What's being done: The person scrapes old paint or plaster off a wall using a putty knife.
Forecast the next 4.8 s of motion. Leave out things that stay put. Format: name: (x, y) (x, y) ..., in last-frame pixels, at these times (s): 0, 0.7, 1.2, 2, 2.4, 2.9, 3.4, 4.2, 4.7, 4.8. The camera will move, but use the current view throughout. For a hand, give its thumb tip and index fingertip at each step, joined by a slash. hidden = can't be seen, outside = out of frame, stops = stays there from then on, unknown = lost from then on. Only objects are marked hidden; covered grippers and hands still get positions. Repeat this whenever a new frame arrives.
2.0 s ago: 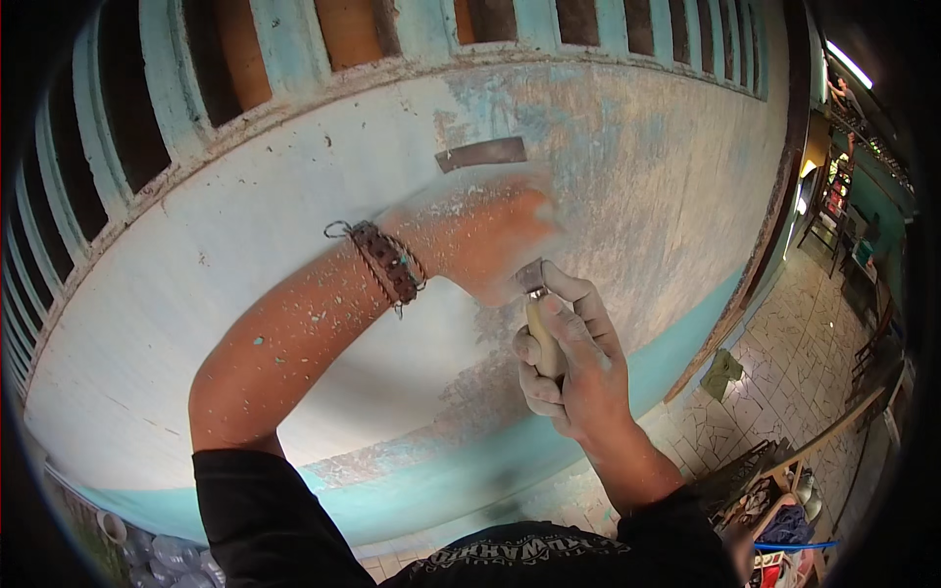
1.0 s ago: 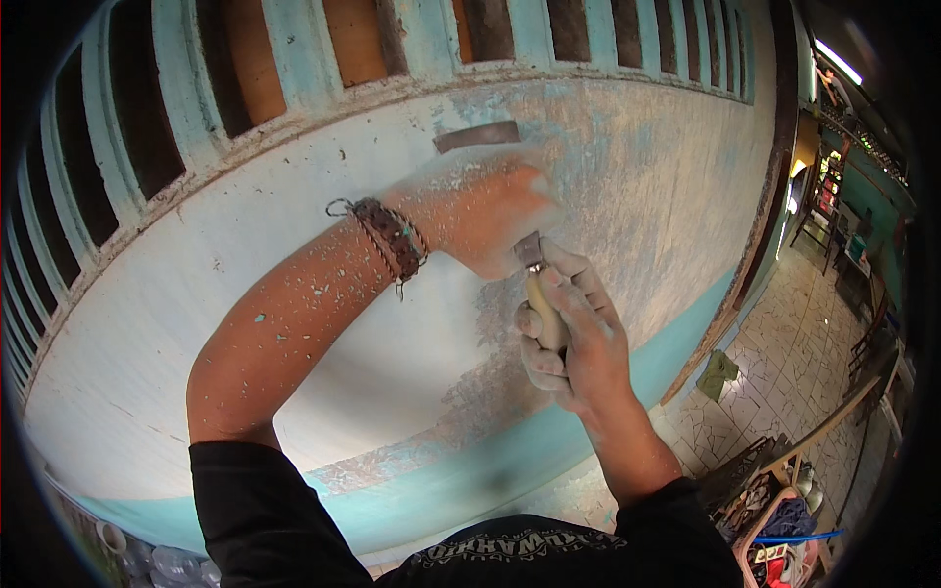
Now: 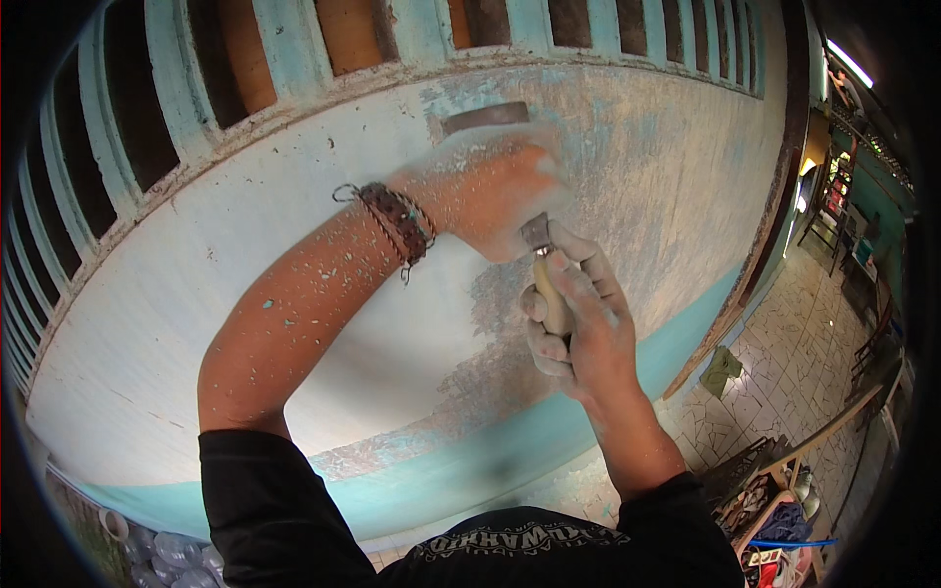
metal putty knife with cream handle: (529, 223) (519, 224) (537, 290) (546, 241) (552, 243) (537, 262) (522, 230) (528, 233) (538, 257) (548, 242)
left hand: (520, 233)/(528, 208) (519, 230)/(525, 206) (527, 299)/(544, 272) (540, 263)/(566, 227) (539, 262)/(579, 223) (524, 267)/(555, 232) (515, 240)/(526, 214) (520, 235)/(532, 215) (525, 269)/(558, 231) (537, 263)/(566, 224)
right hand: (560, 257)/(542, 229) (545, 259)/(534, 227) (564, 323)/(550, 295) (576, 285)/(560, 256) (580, 279)/(567, 252) (563, 295)/(553, 271) (551, 269)/(535, 234) (557, 266)/(543, 236) (563, 292)/(551, 267) (576, 283)/(563, 254)

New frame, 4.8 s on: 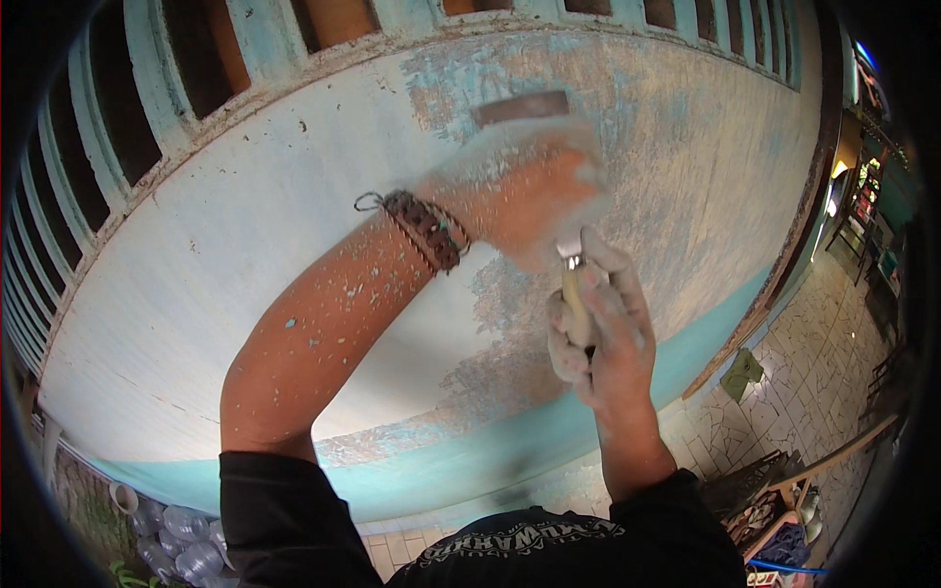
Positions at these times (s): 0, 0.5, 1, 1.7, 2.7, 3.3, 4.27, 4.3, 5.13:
metal putty knife with cream handle: (563, 232) (569, 274) (566, 258) (583, 231) (562, 388) (514, 333) (540, 324) stops
left hand: (550, 254)/(585, 212) (554, 275)/(583, 239) (551, 274)/(593, 234) (574, 220)/(585, 202) (524, 427)/(518, 396) (514, 337)/(525, 336) (542, 378)/(562, 391) (544, 376)/(566, 388) (551, 367)/(568, 381)
right hand: (590, 281)/(578, 247) (594, 303)/(583, 272) (588, 298)/(580, 269) (608, 259)/(596, 226) (580, 426)/(576, 403) (557, 380)/(554, 359) (522, 285)/(524, 279) (524, 275)/(526, 271) (520, 277)/(527, 278)

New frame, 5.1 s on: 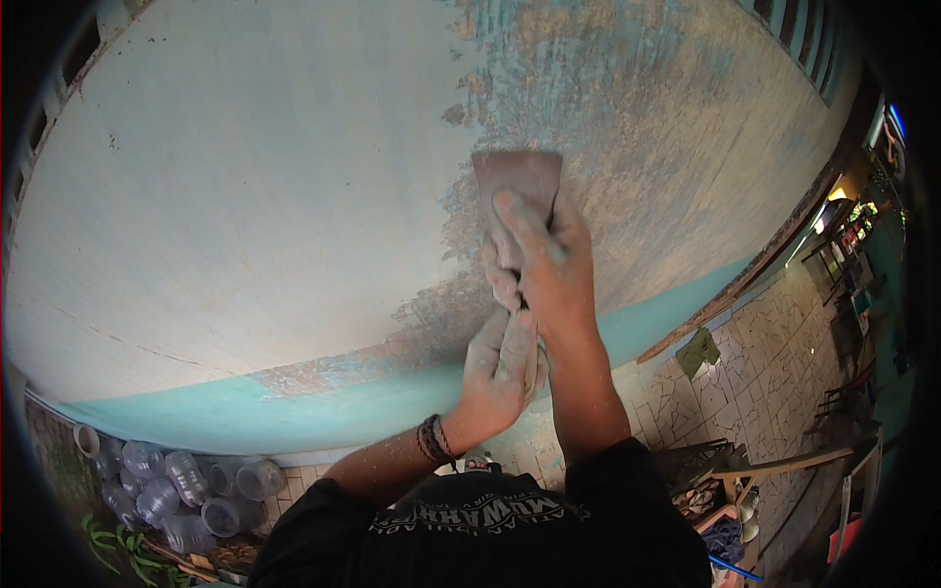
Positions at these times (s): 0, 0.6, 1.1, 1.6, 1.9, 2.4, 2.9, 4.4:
metal putty knife with cream handle: (519, 257) (529, 245) (526, 245) (526, 227) (529, 200) (526, 201) (519, 223) (512, 234)
left hand: (526, 315)/(543, 335) (535, 304)/(552, 320) (538, 297)/(556, 325) (534, 295)/(550, 320) (534, 272)/(554, 303) (531, 266)/(552, 298) (521, 279)/(543, 309) (518, 302)/(534, 335)
right hand: (504, 200)/(511, 204) (519, 180)/(524, 187) (516, 176)/(521, 186) (513, 157)/(519, 163) (513, 126)/(520, 137) (507, 122)/(516, 136) (504, 144)/(507, 156) (497, 170)/(504, 176)

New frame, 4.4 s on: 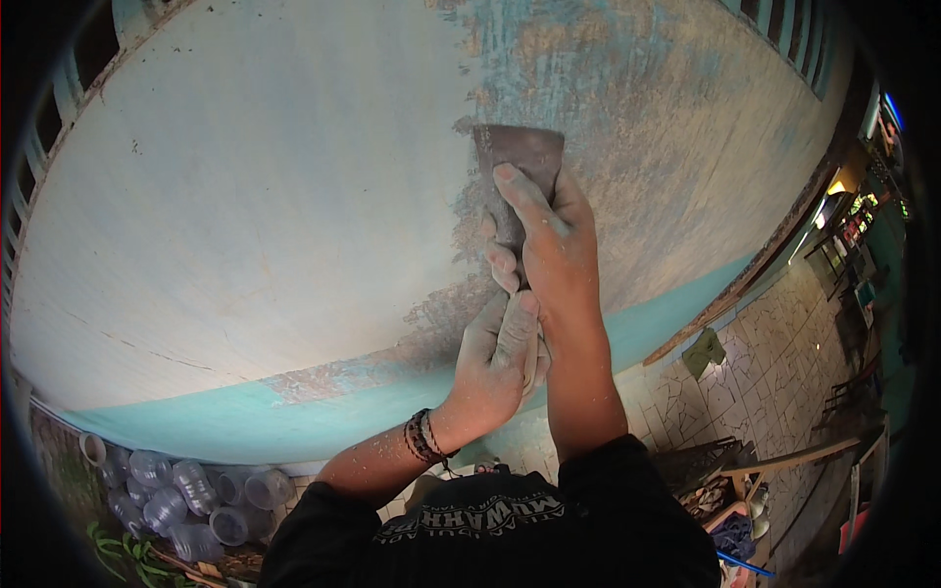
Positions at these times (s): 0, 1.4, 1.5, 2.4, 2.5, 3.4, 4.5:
metal putty knife with cream handle: (519, 238) (501, 269) (501, 285) (494, 296) (497, 284) (511, 272) (500, 275)
left hand: (527, 301)/(542, 333) (515, 324)/(536, 339) (514, 330)/(535, 346) (502, 341)/(524, 347) (505, 334)/(528, 338) (518, 328)/(531, 342) (511, 324)/(530, 344)
right hand: (504, 178)/(510, 184) (485, 215)/(491, 215) (486, 225)/(492, 225) (479, 241)/(486, 243) (479, 235)/(484, 233) (501, 224)/(502, 220) (475, 225)/(486, 224)

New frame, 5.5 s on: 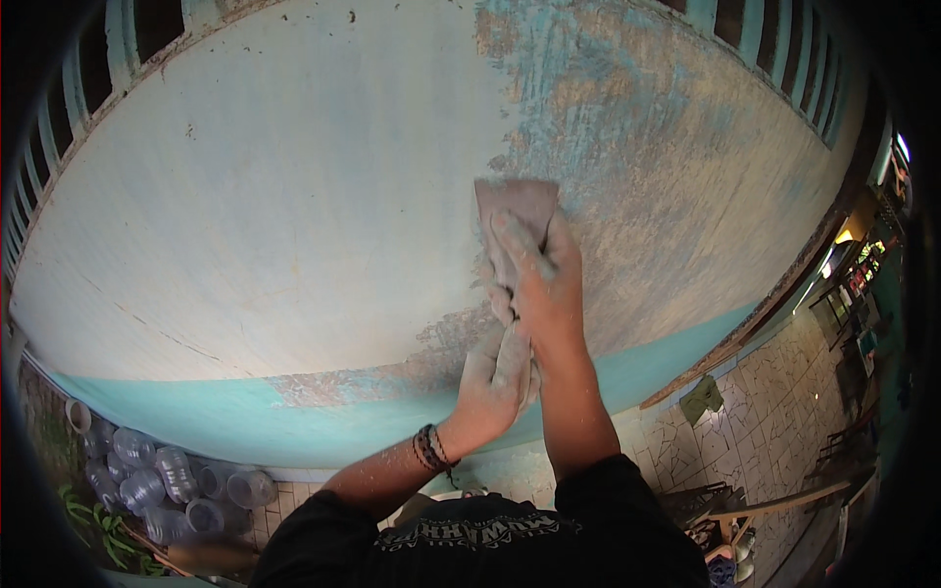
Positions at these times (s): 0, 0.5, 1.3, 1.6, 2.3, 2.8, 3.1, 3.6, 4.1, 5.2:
metal putty knife with cream handle: (516, 275) (525, 287) (530, 240) (529, 240) (533, 231) (530, 224) (533, 203) (530, 230) (536, 193) (525, 217)
left hand: (519, 329)/(532, 356) (531, 328)/(541, 359) (541, 300)/(555, 326) (532, 293)/(546, 325) (544, 285)/(557, 319) (535, 275)/(554, 311) (536, 255)/(557, 291) (536, 278)/(555, 303) (542, 237)/(569, 267) (524, 258)/(549, 291)
right hand: (505, 223)/(512, 231) (515, 225)/(525, 233) (516, 182)/(528, 199) (516, 172)/(522, 176) (515, 153)/(520, 162) (511, 155)/(517, 164) (511, 128)/(516, 144) (508, 150)/(513, 161) (515, 105)/(520, 118) (506, 135)/(510, 144)

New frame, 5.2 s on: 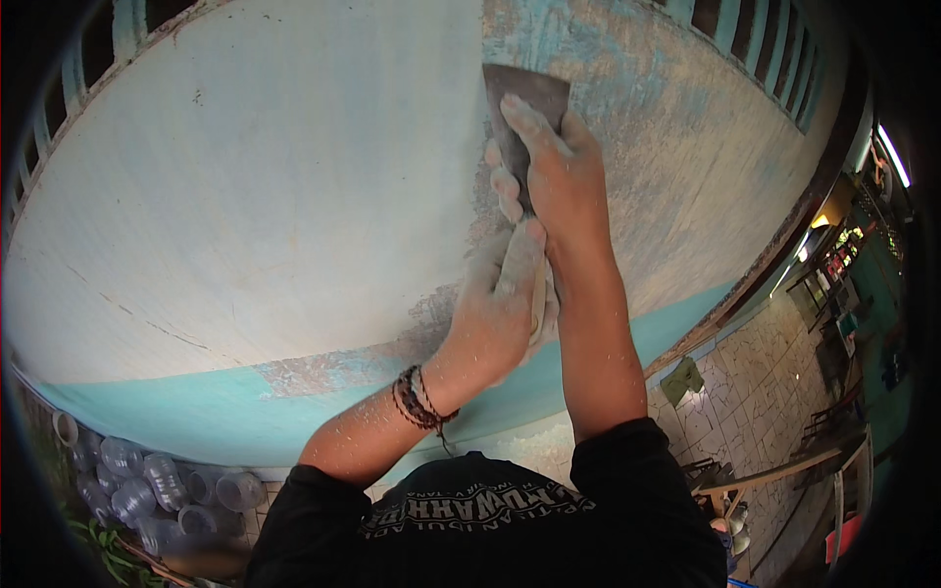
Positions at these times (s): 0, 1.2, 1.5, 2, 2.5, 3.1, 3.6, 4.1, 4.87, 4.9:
metal putty knife with cream handle: (526, 179) (542, 90) (545, 83) (536, 99) (518, 240) (492, 303) (508, 329) (552, 208) (545, 204) (547, 199)
left hand: (528, 213)/(549, 248) (559, 130)/(576, 174) (560, 119)/(579, 167) (549, 127)/(569, 170) (526, 286)/(537, 310) (478, 350)/(479, 345) (541, 347)/(538, 323) (583, 229)/(574, 193) (558, 228)/(566, 187) (559, 227)/(568, 186)
right hand: (510, 106)/(511, 116) (524, 16)/(522, 39) (525, 6)/(526, 30) (516, 19)/(521, 38) (511, 183)/(513, 186) (481, 338)/(471, 325) (519, 376)/(509, 346) (574, 257)/(550, 216) (569, 248)/(540, 222) (570, 247)/(541, 222)

